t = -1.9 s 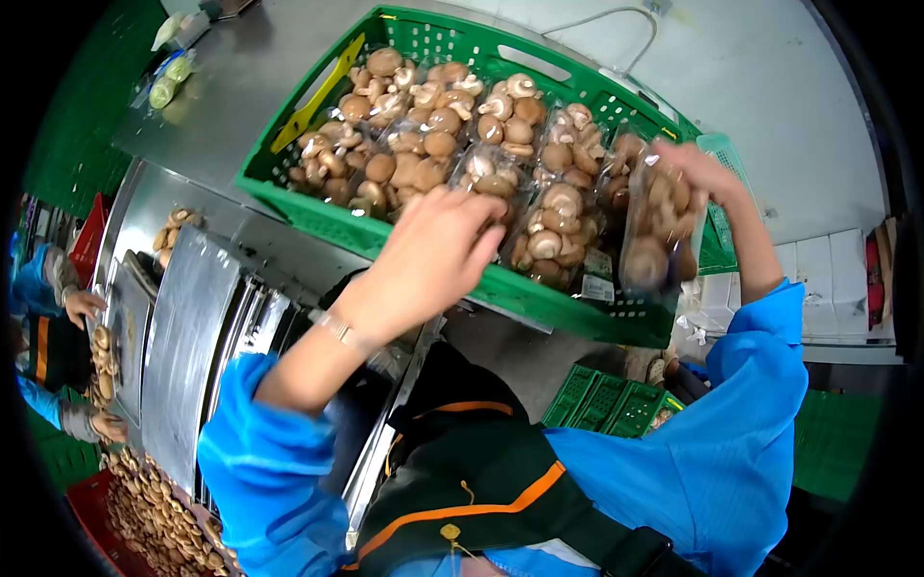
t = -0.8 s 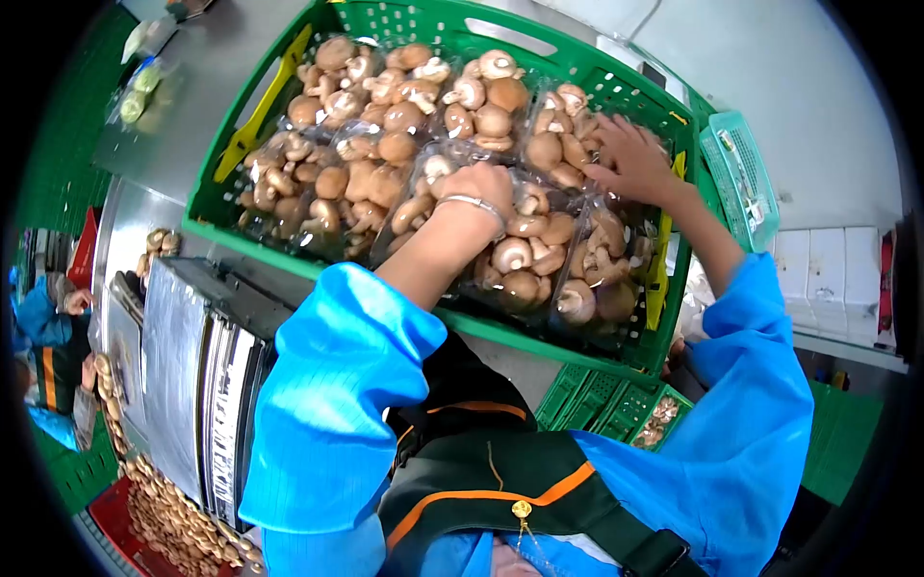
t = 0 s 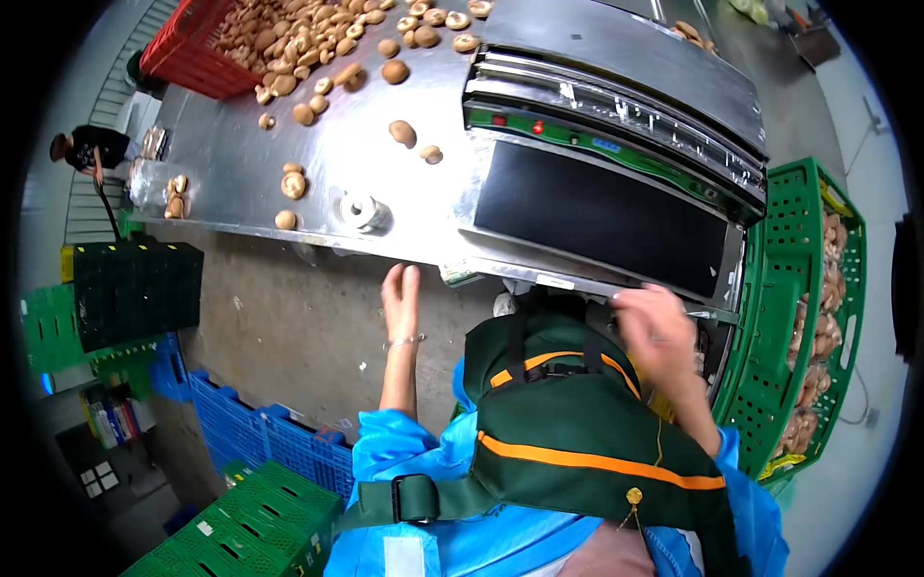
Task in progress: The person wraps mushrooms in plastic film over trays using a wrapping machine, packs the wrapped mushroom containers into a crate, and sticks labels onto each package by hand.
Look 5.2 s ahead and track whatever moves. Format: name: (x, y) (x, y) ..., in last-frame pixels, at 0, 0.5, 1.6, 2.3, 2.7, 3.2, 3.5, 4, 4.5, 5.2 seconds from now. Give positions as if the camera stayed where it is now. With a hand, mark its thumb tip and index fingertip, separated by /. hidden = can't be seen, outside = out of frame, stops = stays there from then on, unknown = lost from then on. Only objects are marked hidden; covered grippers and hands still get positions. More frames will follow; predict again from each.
strip of product labels: (459, 274) (512, 338) (811, 352) (797, 395) (777, 329) (743, 396) (775, 396) (787, 413) (780, 452) (778, 425)
left hand: (409, 271)/(402, 268) (508, 333)/(513, 319) (840, 348)/(832, 341) (836, 378)/(833, 372) (815, 358)/(832, 327) (794, 392)/(797, 381) (816, 393)/(821, 387) (825, 429)/(828, 407) (820, 445)/(823, 438) (823, 430)/(827, 422)
right hand: (629, 314)/(624, 301) (540, 335)/(538, 321) (867, 336)/(868, 327) (849, 382)/(857, 366) (824, 346)/(837, 338) (848, 411)/(848, 405) (818, 414)/(824, 407) (805, 407)/(804, 406) (826, 468)/(838, 446) (808, 455)/(823, 445)

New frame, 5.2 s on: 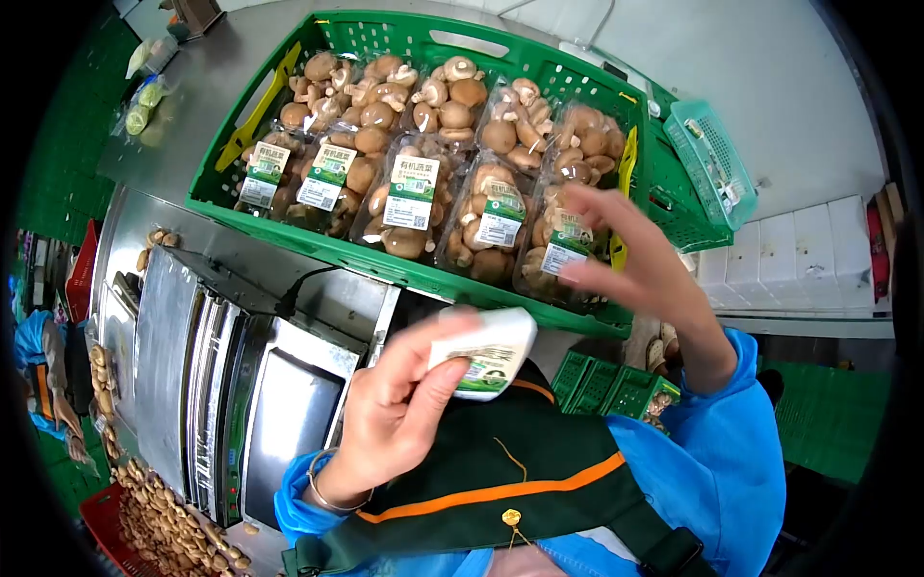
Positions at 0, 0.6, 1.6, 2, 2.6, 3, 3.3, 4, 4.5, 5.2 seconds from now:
strip of product labels: (482, 353) (434, 292) (429, 263) (323, 251) (389, 303) (297, 249) (326, 255) (311, 260) (212, 516) (355, 571)
green and white label: hidden (592, 148) (548, 120) (548, 120) (548, 120) (548, 120) (548, 120) hidden hidden hidden
green and white label: hidden hidden hidden (453, 87) (386, 73) (386, 73) (386, 73) (386, 73) (386, 73) hidden
left hand: (461, 369)/(464, 323) (433, 338)/(432, 269) (426, 256)/(424, 249) (341, 269)/(287, 214) (374, 287)/(379, 297) (294, 262)/(294, 236) (343, 268)/(347, 272) (291, 263)/(297, 258) (235, 529)/(198, 483) outside/(356, 576)
right hand: (571, 278)/(575, 209) (603, 140)/(608, 104) (456, 245)/(437, 220) (465, 91)/(462, 57) (344, 20)/(347, 24) (309, 247)/(308, 234) (317, 196)/(300, 187) (290, 193)/(273, 176) (324, 84)/(323, 42) (123, 399)/(121, 386)

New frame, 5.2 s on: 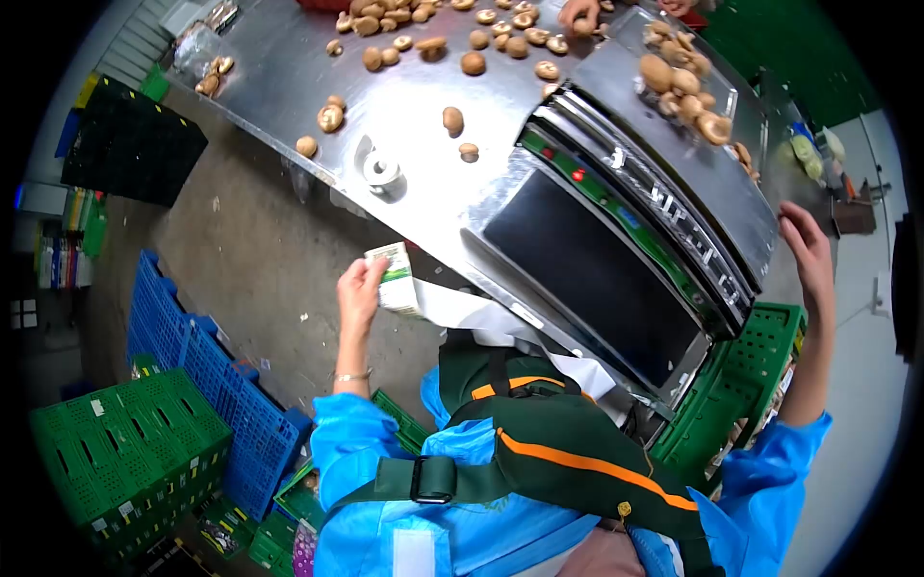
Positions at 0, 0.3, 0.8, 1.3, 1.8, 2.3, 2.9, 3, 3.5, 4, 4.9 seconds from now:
strip of product labels: (393, 278) (406, 263) hidden hidden hidden hidden hidden hidden hidden hidden hidden
clear tray of mushrooms: (681, 98) (681, 98) (682, 105) (715, 158) (718, 164) (718, 164) (712, 228) (687, 273) (615, 305) (607, 362) (781, 404)
clear tray of mushrooms: (676, 43) (676, 43) (676, 43) (676, 43) (676, 43) (676, 43) (676, 43) (676, 43) (676, 43) (676, 43) (636, 45)
left hand: (383, 261)/(380, 273) (400, 238)/(397, 253) (594, 67)/(595, 50) (678, 140)/(680, 113) (631, 144)/(614, 150) (714, 55)/(719, 74) (728, 136)/(714, 159) (698, 175)/(683, 195) (556, 184)/(559, 208) (658, 342)/(659, 352) (600, 16)/(592, 13)
right hand: (788, 226)/(783, 210) (734, 133)/(740, 128) (734, 131)/(726, 130) (742, 210)/(752, 195) (739, 280)/(737, 295) (789, 139)/(783, 139) (770, 229)/(745, 231) (754, 273)/(726, 267) (703, 377)/(694, 388) (688, 391)/(633, 360) (785, 408)/(795, 414)

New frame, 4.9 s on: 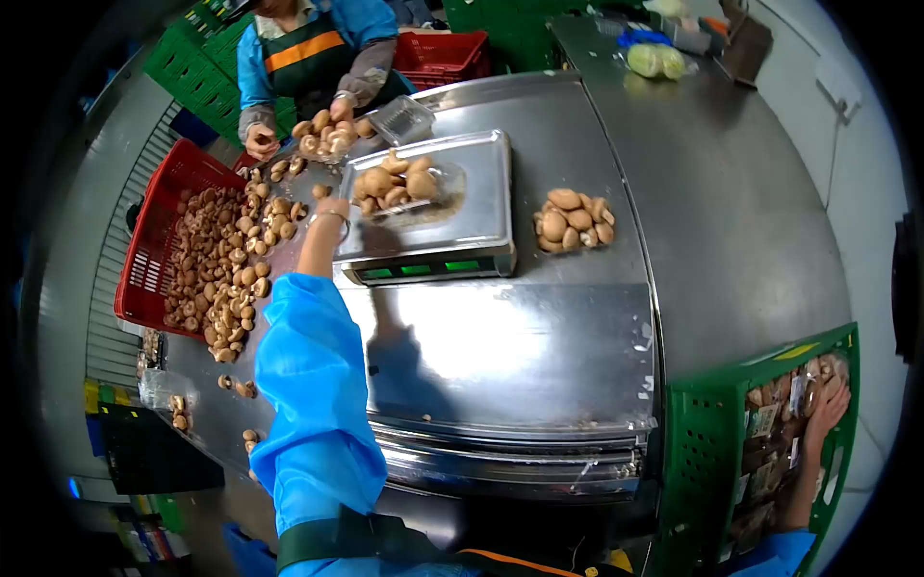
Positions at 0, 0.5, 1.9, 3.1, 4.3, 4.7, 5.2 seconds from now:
clear tray of mushrooms: (820, 382) (806, 419) (806, 419) (806, 419) (850, 425) (838, 384) (815, 393)
clear tray of mushrooms: (397, 185) (388, 218) (437, 397) (454, 543) (819, 502) (820, 448) (811, 448)
left hand: (342, 201)/(339, 201) (329, 239)/(330, 240) (348, 298)/(360, 297) (341, 501)/(355, 512) (827, 458)/(869, 415) (818, 419)/(849, 376) (707, 545)/(771, 530)
right hand: (824, 394)/(842, 381) (470, 426)/(446, 349) (496, 262)/(490, 245) (583, 555)/(569, 571) unknown

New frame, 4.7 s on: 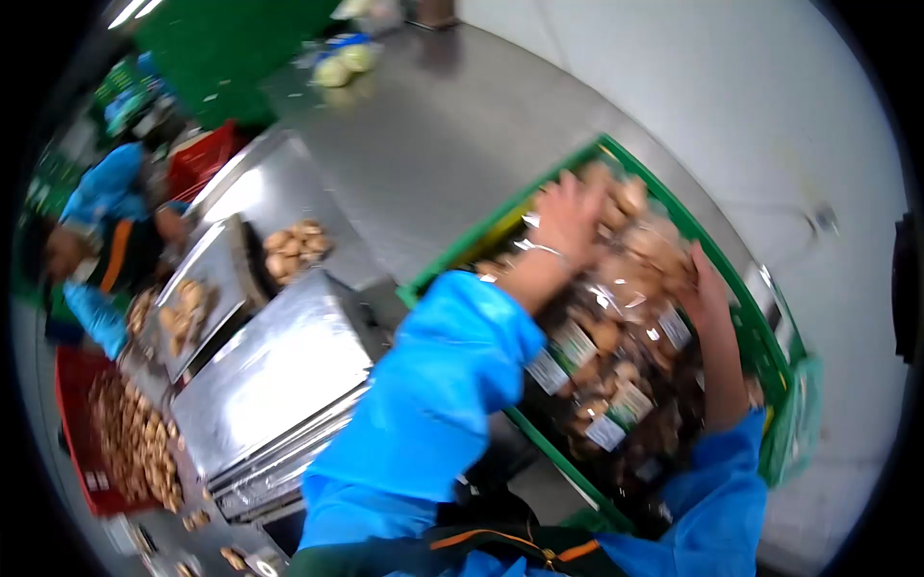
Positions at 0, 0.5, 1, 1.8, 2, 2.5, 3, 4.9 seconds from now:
clear tray of mushrooms: (606, 199) (580, 224) stops
clear tray of mushrooms: (188, 314) (188, 314) (194, 306) (252, 378) (264, 378) (264, 378) (264, 378) outside
left hand: (599, 247)/(601, 182) (450, 447)/(500, 405) unknown
right hand: (700, 246)/(683, 253) (665, 240)/(690, 219) (192, 283)/(201, 279) (239, 373)/(249, 370) (262, 394)/(277, 381) (331, 481)/(346, 492) (210, 334)/(213, 334) outside/(383, 568)

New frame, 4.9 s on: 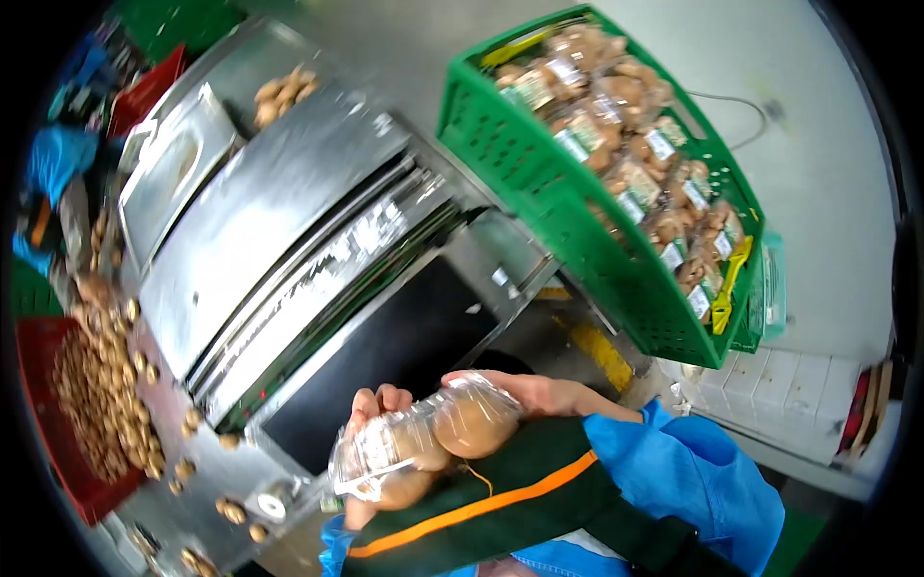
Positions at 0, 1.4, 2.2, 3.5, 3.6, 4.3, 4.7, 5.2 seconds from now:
clear tray of mushrooms: (426, 440) hidden (669, 143) stops
clear tray of mushrooms: (286, 95) (288, 100) (234, 227) (220, 245) (217, 248) (342, 368) (379, 468) (383, 452)
left hand: (363, 412)/(381, 416) (164, 263)/(157, 249) (202, 401)/(193, 391) (148, 252)/(180, 238) (141, 257)/(175, 238) (281, 416)/(300, 417) (317, 484)/(327, 480) (348, 470)/(357, 460)
right hand: (505, 419)/(451, 386) (325, 76)/(328, 77) (288, 196)/(288, 176) (226, 176)/(234, 187) (227, 177)/(238, 191) (399, 293)/(396, 295) (517, 340)/(518, 327) (407, 403)/(410, 413)

